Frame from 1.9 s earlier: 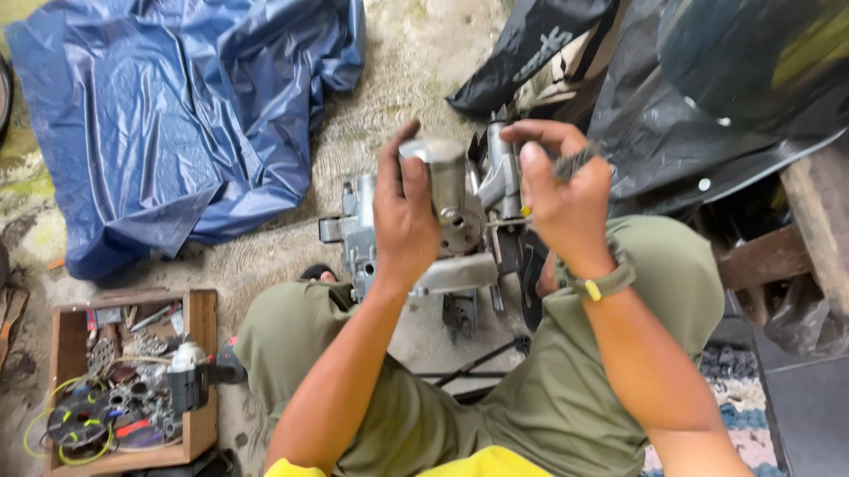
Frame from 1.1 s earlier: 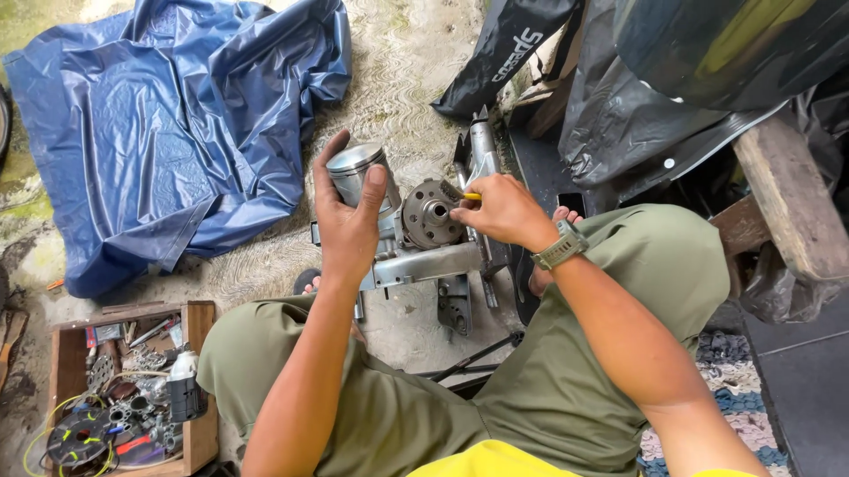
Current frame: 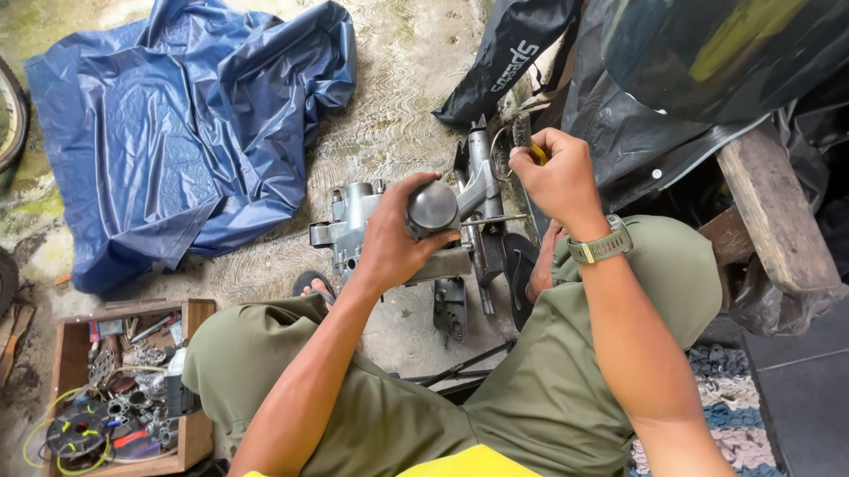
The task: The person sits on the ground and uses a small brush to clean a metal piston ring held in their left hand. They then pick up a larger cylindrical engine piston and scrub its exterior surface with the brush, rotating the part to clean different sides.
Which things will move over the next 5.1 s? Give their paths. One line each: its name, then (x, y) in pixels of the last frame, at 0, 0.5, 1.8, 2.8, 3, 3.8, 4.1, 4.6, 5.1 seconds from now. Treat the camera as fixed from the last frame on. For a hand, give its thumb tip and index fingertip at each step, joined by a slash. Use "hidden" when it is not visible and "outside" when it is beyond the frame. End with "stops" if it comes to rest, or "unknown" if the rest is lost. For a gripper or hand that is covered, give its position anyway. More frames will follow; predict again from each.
small yellow-handled wire brush: (533, 148) (515, 159) (522, 183) (475, 223) (466, 238) (444, 263) (442, 265) (446, 259) (446, 252)
thin metal piston ring: (504, 150) (484, 178) (463, 186) (437, 237) (419, 250) (401, 276) (404, 273) (407, 263) (408, 256)
left hand: (459, 240)/(431, 175) (455, 248)/(438, 186) (461, 244)/(435, 182) (448, 273)/(408, 187) (441, 290)/(389, 196) (415, 313)/(353, 219) (417, 311)/(359, 215) (418, 307)/(365, 211) (425, 291)/(376, 203)
right hand: (520, 152)/(521, 157) (500, 167)/(504, 172) (490, 177)/(495, 183) (472, 234)/(470, 208) (455, 251)/(449, 237) (426, 273)/(435, 283) (431, 277)/(438, 282) (436, 268)/(440, 267) (430, 262)/(444, 265)

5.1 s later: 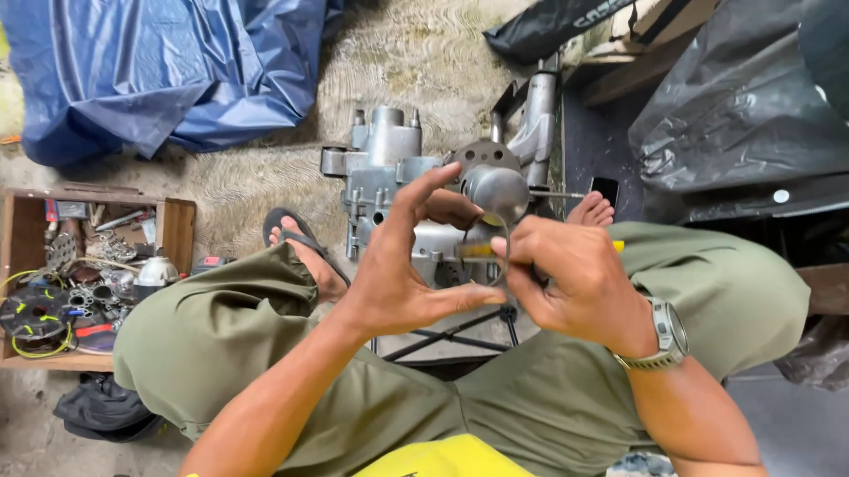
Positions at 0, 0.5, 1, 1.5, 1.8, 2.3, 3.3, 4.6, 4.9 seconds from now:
small yellow-handled wire brush: (524, 248) (523, 236) (526, 229) (534, 235) (538, 236) (541, 230) (531, 225) (541, 235) (546, 229)
thin metal piston ring: (484, 250) (484, 246) (491, 234) (493, 237) (496, 240) (497, 244) (480, 241) (457, 232) (466, 232)
left hand: (497, 300)/(454, 167) (503, 291)/(450, 165) (512, 274)/(441, 151) (515, 274)/(437, 151) (515, 275)/(431, 153) (521, 278)/(438, 159) (508, 263)/(446, 181) (466, 238)/(455, 187) (472, 234)/(477, 194)
right hand: (499, 255)/(518, 264) (499, 238)/(518, 250) (505, 235)/(517, 238) (501, 248)/(519, 252) (501, 241)/(522, 253) (512, 235)/(529, 249) (511, 228)/(517, 229) (505, 239)/(509, 240) (510, 226)/(521, 238)

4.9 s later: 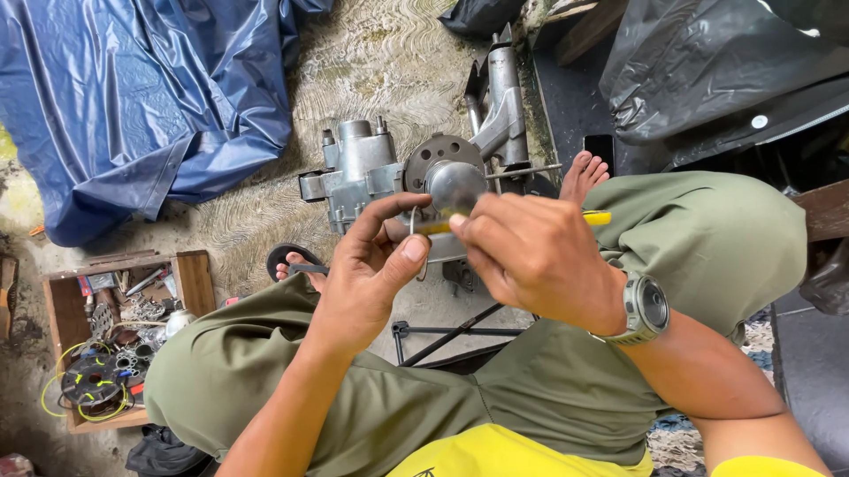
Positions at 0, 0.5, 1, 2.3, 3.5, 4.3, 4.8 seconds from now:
small yellow-handled wire brush: (494, 224) (493, 227) (483, 239) (486, 241) (479, 254) (463, 257) (473, 255)
thin metal piston ring: (419, 242) (441, 242) (438, 241) (441, 262) (438, 262) (429, 288) (438, 289)
left hand: (421, 244)/(426, 201) (467, 297)/(430, 204) (458, 281)/(424, 196) (454, 312)/(429, 217) (458, 308)/(428, 219) (441, 323)/(418, 243) (442, 314)/(431, 246)
right hand: (457, 228)/(471, 237) (464, 230)/(467, 235) (461, 252)/(469, 254) (464, 255)/(471, 260) (452, 265)/(483, 273) (452, 268)/(453, 275) (466, 265)/(462, 266)

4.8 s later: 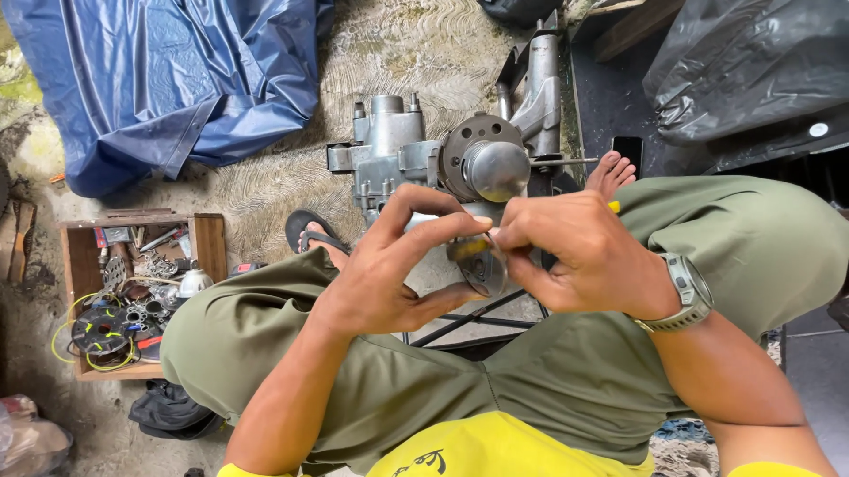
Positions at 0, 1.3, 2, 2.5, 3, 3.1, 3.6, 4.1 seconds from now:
small yellow-handled wire brush: (517, 233) (531, 216) (523, 212) (518, 212) (521, 219) (530, 205) (522, 211) (520, 224)
thin metal piston ring: (482, 262) (483, 233) (470, 228) (460, 222) (470, 223) (470, 222) (474, 235) (479, 243)
left hand: (481, 288)/(480, 218) (502, 270)/(461, 193) (495, 264)/(456, 184) (483, 261)/(449, 185) (493, 260)/(456, 184) (495, 263)/(458, 184) (494, 274)/(464, 190) (487, 281)/(472, 182)
right hand: (509, 243)/(506, 243) (508, 226)/(510, 228) (493, 222)/(503, 224) (486, 221)/(501, 239) (489, 233)/(507, 245) (497, 211)/(510, 226) (492, 220)/(508, 235) (493, 231)/(512, 252)

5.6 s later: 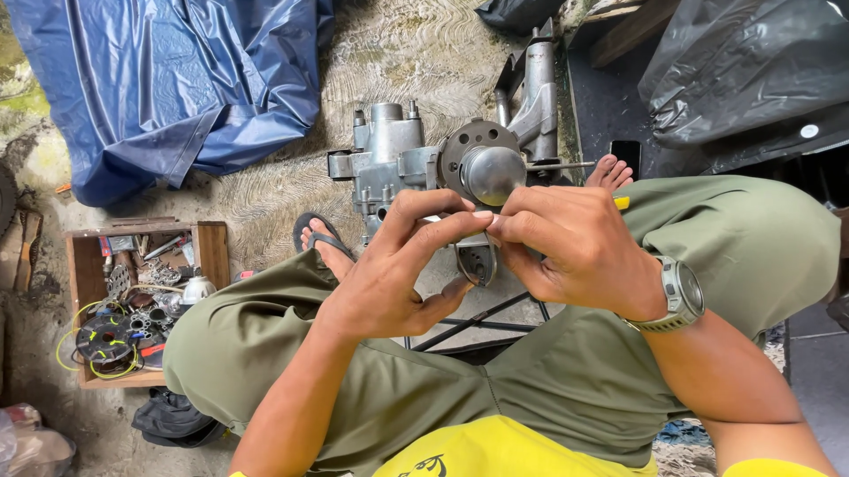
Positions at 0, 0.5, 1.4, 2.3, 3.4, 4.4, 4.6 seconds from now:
small yellow-handled wire brush: (531, 220) (531, 224) (526, 236) (522, 218) (513, 237) stops
left hand: (468, 273)/(481, 217) (473, 267)/(487, 232) (467, 258)/(486, 236) (478, 297)/(487, 239) (479, 277)/(450, 196) (477, 284)/(442, 196) (475, 282)/(441, 195)
right hand: (502, 224)/(503, 231) (500, 231)/(505, 241) (499, 243)/(506, 255) (496, 224)/(498, 221) (488, 248)/(507, 255) (485, 247)/(511, 257) (496, 249)/(504, 260)

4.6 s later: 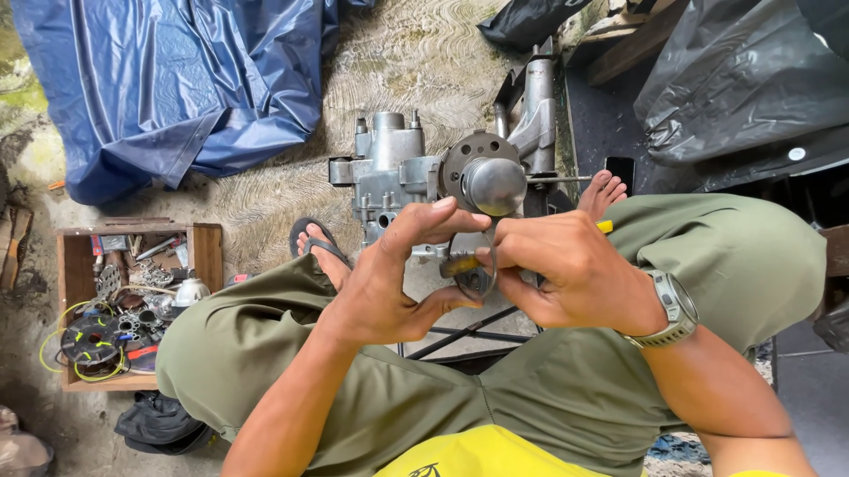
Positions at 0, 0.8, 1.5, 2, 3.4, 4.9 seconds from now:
small yellow-handled wire brush: (513, 249) (520, 228) (533, 207) (542, 209) (532, 209) (516, 222)
left hand: (476, 290)/(446, 204) (472, 295)/(436, 199) (477, 287)/(442, 200) (484, 294)/(453, 215) (482, 295)/(442, 197) (478, 296)/(428, 192)
right hand: (497, 259)/(504, 269) (496, 240)/(495, 240) (504, 222)/(508, 224) (506, 234)/(518, 236) (501, 234)/(513, 241) (492, 247)/(495, 252)

